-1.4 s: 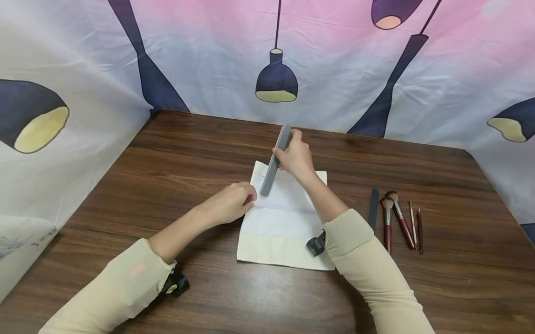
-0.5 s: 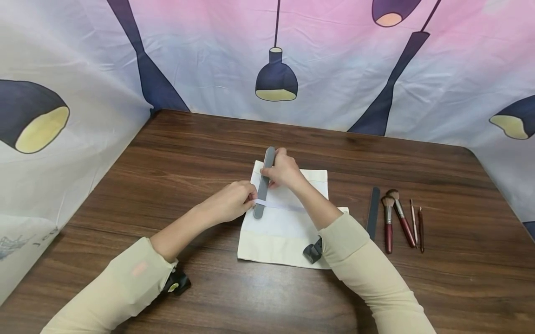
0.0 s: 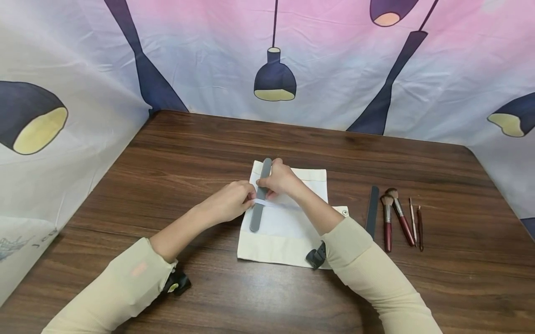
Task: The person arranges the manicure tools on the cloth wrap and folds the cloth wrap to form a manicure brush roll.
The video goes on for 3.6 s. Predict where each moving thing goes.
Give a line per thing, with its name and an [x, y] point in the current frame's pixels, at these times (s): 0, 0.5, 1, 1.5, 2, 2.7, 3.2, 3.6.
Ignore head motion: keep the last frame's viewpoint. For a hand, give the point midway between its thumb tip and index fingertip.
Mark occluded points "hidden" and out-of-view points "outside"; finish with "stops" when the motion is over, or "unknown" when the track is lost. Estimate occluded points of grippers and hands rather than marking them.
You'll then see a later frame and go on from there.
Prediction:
black nail file: [371, 215] [371, 215] [371, 215] [371, 215] [379, 224] [374, 220] [374, 215] [357, 189]
left hand: [248, 203] [247, 204] [247, 204] [248, 205] [257, 203] [263, 208] stops
right hand: [259, 173] [257, 180] [299, 175] [366, 205] [364, 212] [365, 198] [361, 203] [349, 172]

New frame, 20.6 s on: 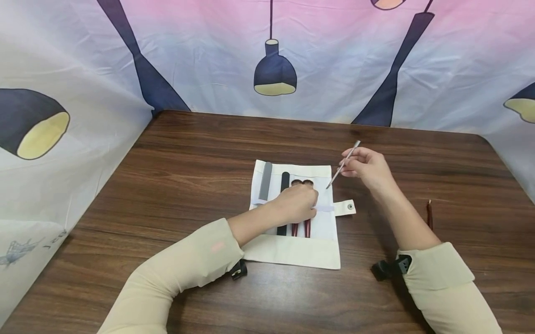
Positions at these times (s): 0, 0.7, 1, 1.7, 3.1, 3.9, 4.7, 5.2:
silver cuticle pusher: [343, 165] [320, 183] [317, 193] [319, 202] [325, 223] stops
red cuticle trimmer: [430, 216] [430, 216] [430, 216] [430, 216] [430, 216] [430, 216] [403, 201] [397, 198]
right hand: [338, 159] [316, 174] [313, 181] [314, 190] [331, 191] unknown

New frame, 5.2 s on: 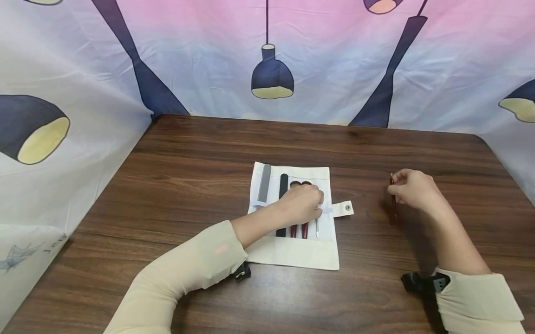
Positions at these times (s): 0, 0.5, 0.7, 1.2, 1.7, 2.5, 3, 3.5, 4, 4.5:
red cuticle trimmer: [394, 198] [353, 176] [344, 175] [331, 185] [330, 188] [327, 209] [327, 213] stops
left hand: [312, 210] [312, 214] [313, 212] [312, 212] [312, 212] [311, 214] [311, 212] [307, 209] [254, 159] [250, 165]
right hand: [386, 184] [353, 165] [342, 167] [329, 174] [329, 174] [320, 197] [322, 199] [327, 192] [338, 244] [330, 264]

